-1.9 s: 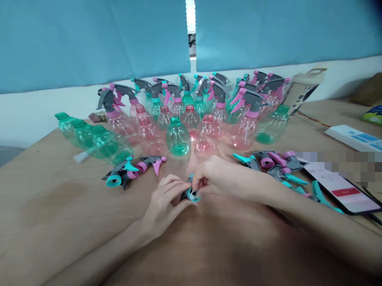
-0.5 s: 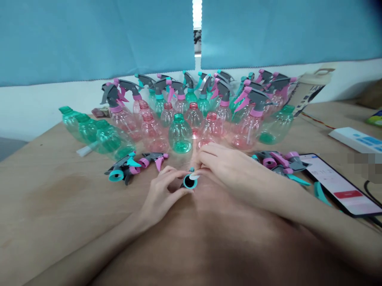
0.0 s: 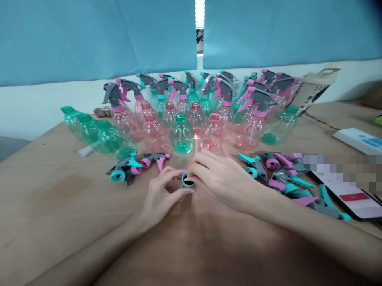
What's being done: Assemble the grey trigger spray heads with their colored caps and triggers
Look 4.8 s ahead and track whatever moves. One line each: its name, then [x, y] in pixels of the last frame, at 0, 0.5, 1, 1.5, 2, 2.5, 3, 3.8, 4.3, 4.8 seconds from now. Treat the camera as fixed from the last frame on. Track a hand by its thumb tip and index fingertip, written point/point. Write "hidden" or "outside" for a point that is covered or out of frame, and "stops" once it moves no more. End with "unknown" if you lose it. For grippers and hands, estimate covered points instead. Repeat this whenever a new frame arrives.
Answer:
grey spray head with teal cap and trigger: [188, 181] [190, 181] [191, 186] [192, 187] stops
left hand: [193, 189]/[189, 175] [195, 191]/[191, 177] [194, 193]/[193, 179] [196, 193]/[194, 182] [193, 191]/[192, 182] [194, 191]/[192, 181] [193, 191]/[192, 186] [197, 196]/[196, 198] [197, 196]/[198, 187] [194, 194]/[195, 186]
right hand: [193, 177]/[196, 179] [198, 180]/[196, 187] [201, 184]/[195, 178] [203, 192]/[194, 179] [202, 189]/[196, 179] [201, 188]/[197, 181] [200, 187]/[197, 186] [201, 187]/[198, 195] [200, 192]/[198, 182] [195, 193]/[194, 177]

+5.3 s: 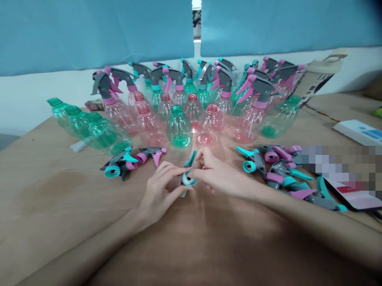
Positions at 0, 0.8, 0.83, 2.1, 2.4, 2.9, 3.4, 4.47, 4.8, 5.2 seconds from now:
grey spray head with teal cap and trigger: [189, 177] [193, 185] [192, 184] [191, 180] [190, 178] [219, 176] [279, 159] hidden hidden hidden
grey spray head with teal cap and trigger: [116, 164] [116, 164] [116, 164] [116, 164] [116, 164] [116, 164] [116, 164] [118, 170] [109, 188] [181, 205]
left hand: [190, 186]/[191, 172] [195, 191]/[199, 182] [195, 191]/[198, 181] [193, 188]/[197, 176] [191, 186]/[196, 174] [222, 185]/[221, 171] [293, 161]/[289, 152] [107, 181]/[120, 169] [105, 198]/[105, 180] [185, 217]/[184, 201]
right hand: [193, 176]/[196, 164] [200, 185]/[184, 167] [200, 185]/[183, 167] [199, 177]/[188, 172] [197, 176]/[187, 173] [238, 151]/[228, 143] [281, 143]/[269, 128] [148, 226]/[146, 211] [132, 218]/[134, 218] [178, 202]/[182, 200]

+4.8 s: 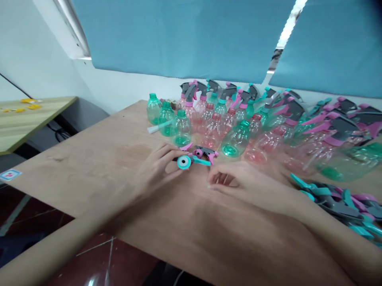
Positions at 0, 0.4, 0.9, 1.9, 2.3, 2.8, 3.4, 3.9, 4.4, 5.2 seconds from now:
grey spray head with teal cap and trigger: [184, 162] [246, 198] [266, 204] [266, 196] [264, 195] [262, 197] [265, 196] [267, 196] [267, 196] [275, 195]
left hand: [184, 168]/[189, 155] [249, 208]/[247, 195] [263, 213]/[270, 200] [263, 204]/[261, 195] [262, 203]/[260, 195] [258, 203]/[259, 194] [259, 203]/[263, 187] stops
right hand: [214, 188]/[212, 190] [249, 192]/[254, 192] [274, 201]/[280, 201] [278, 208]/[283, 196] [273, 203]/[280, 194] [268, 200]/[271, 193] [280, 189]/[288, 184] [273, 187]/[279, 182] [277, 196]/[276, 194] [277, 201]/[265, 175]

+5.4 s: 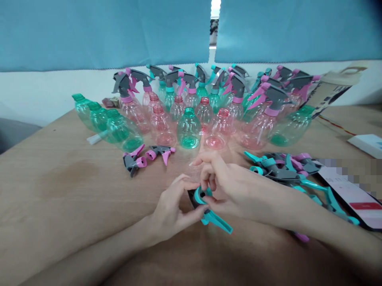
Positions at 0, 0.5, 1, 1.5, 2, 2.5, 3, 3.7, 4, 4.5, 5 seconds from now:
grey spray head with teal cap and trigger: [201, 202] [201, 202] [209, 201] [210, 201] [220, 183] [306, 157] [298, 189] [304, 199] stops
grey spray head with pink cap and trigger: [133, 160] [133, 160] [133, 160] [133, 160] [133, 160] [133, 160] [133, 160] [133, 160] [134, 162] [162, 193] [207, 196]
left hand: [206, 206]/[204, 190] [208, 208]/[206, 190] [210, 206]/[209, 189] [214, 206]/[210, 188] [222, 188]/[225, 172] [321, 163]/[301, 145] [289, 198]/[295, 184] [183, 170]/[185, 165] [143, 167]/[138, 150] [163, 202]/[162, 188] [214, 206]/[213, 192]
right hand: [214, 199]/[194, 170] [218, 195]/[194, 173] [223, 189]/[204, 176] [221, 189]/[207, 183] [265, 164]/[250, 153] [341, 132]/[318, 119] [320, 143]/[313, 133] [248, 180]/[246, 168] [216, 209]/[218, 199] [207, 202]/[203, 205] [223, 194]/[229, 195]

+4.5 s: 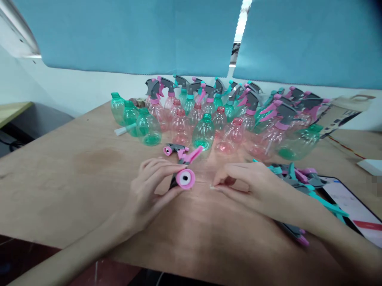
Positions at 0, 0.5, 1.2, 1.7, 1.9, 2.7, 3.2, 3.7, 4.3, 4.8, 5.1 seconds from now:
grey spray head with pink cap and trigger: [184, 176] [220, 186] [212, 176] [208, 175] [211, 176] [212, 178] [215, 182] stops
left hand: [184, 185]/[185, 172] [224, 197]/[224, 186] [215, 185]/[214, 173] [209, 182]/[210, 170] [212, 183]/[212, 171] [209, 182]/[211, 174] [213, 187]/[216, 180] [210, 186]/[214, 177] [216, 191]/[215, 177] stops
right hand: [221, 189]/[217, 191] [233, 186]/[239, 187] [236, 207]/[231, 200] [228, 193]/[215, 181] [226, 190]/[222, 185] [215, 188]/[215, 181] [215, 195]/[225, 186] [216, 191]/[221, 187] [228, 185]/[230, 188] [226, 179]/[230, 183] [228, 176]/[232, 182]

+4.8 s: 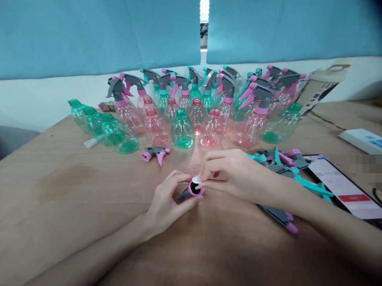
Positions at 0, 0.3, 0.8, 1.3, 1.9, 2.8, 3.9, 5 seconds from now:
left hand: [198, 196]/[195, 180] [198, 196]/[196, 181] [199, 194]/[194, 180] [198, 197]/[195, 180] [198, 198]/[198, 185] [200, 198]/[200, 185] [203, 203]/[202, 187] [203, 201]/[202, 188]
right hand: [203, 185]/[207, 188] [205, 181]/[210, 187] [200, 190]/[200, 201] [205, 181]/[199, 182] [209, 190]/[185, 170] [200, 191]/[184, 167] [207, 191]/[194, 181] [203, 201]/[200, 181]

